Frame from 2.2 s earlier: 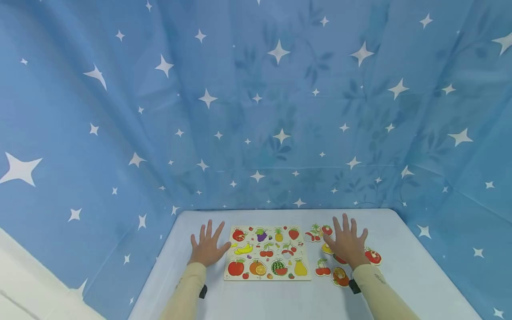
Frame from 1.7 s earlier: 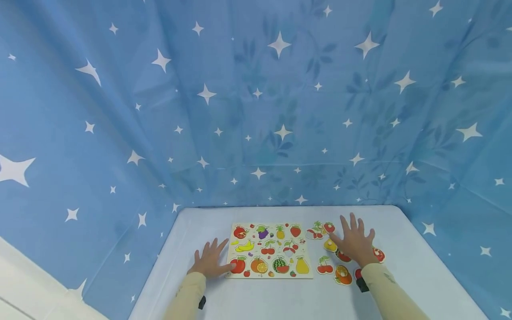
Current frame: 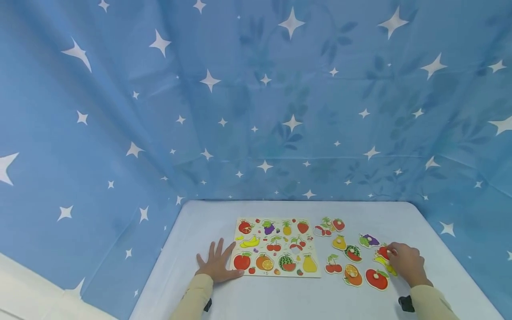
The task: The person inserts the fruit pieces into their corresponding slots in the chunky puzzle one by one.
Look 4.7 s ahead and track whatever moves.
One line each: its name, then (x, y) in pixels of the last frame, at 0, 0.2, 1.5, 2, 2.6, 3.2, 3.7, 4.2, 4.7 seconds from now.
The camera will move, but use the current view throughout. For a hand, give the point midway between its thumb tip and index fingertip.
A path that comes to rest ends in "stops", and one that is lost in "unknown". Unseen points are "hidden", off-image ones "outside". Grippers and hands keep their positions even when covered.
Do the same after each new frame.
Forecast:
red pomegranate puzzle piece: (386, 252) (383, 252) (293, 223) (259, 224) (244, 226) stops
right hand: (393, 256) (392, 255) (299, 222) (264, 224) (249, 228) (249, 220) (277, 214) (320, 217) (344, 220)

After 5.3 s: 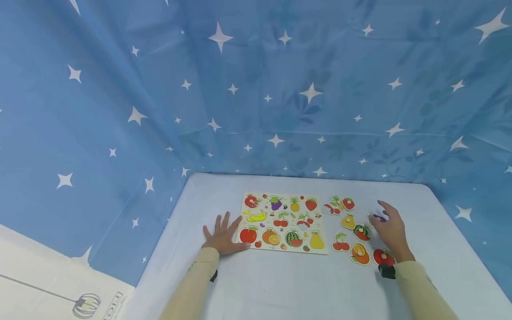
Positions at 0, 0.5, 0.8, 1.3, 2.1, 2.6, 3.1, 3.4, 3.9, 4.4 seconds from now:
purple grape puzzle piece: (379, 219) (379, 219) (378, 218) (366, 211) (312, 203) (289, 202) (274, 204) stops
right hand: (381, 209) (385, 218) (384, 217) (372, 210) (319, 197) (295, 199) (282, 202) (280, 201) (278, 199) (287, 189)

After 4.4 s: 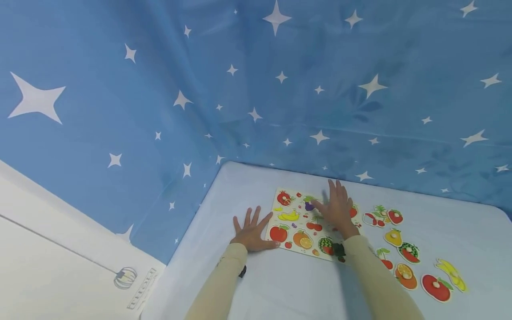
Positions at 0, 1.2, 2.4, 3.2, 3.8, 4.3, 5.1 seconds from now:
pineapple puzzle piece: (380, 212) (380, 212) (380, 212) (383, 208) (389, 200) (359, 202) (330, 208)
right hand: (325, 191) (384, 207) (392, 210) (392, 207) (396, 197) (366, 196) (337, 201)

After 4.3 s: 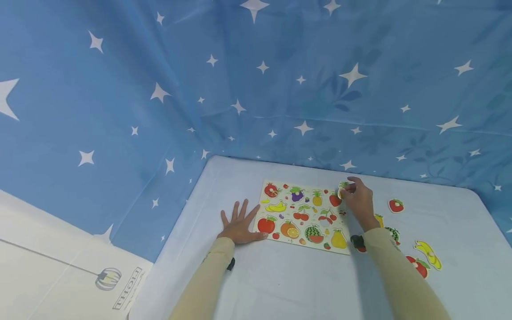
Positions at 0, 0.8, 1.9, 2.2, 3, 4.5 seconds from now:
pineapple puzzle piece: (343, 190) (316, 197) stops
red strawberry puzzle piece: (396, 205) (396, 205) (396, 205) (396, 205) (395, 206) (371, 198)
right hand: (350, 184) (322, 191) (331, 191) (359, 192) (398, 205) (376, 195)

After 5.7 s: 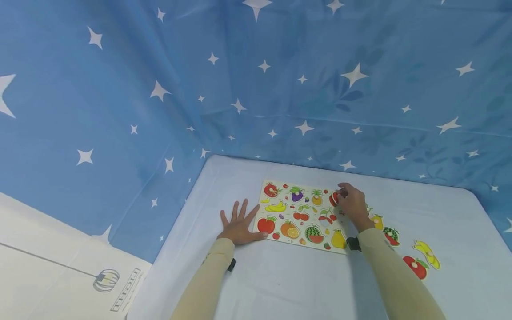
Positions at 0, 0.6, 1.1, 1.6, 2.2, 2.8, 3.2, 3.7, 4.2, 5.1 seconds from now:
right hand: (343, 191) (338, 193) (338, 192) (344, 189) (357, 191) (387, 202) (418, 223) (431, 240) (433, 248) (430, 238)

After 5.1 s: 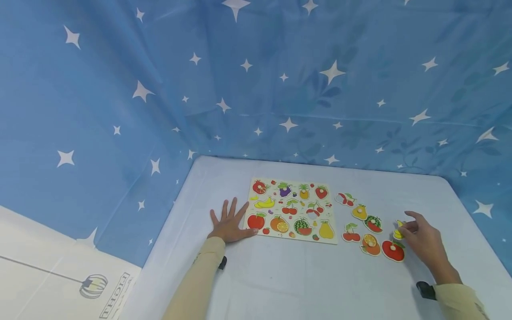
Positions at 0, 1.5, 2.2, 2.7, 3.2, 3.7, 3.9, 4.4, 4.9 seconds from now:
yellow banana puzzle piece: (400, 232) (325, 208) (281, 204) (261, 202) stops
right hand: (410, 223) (333, 194) (290, 190) (271, 192) (266, 194) (265, 195) (265, 194) (287, 193) (328, 191)

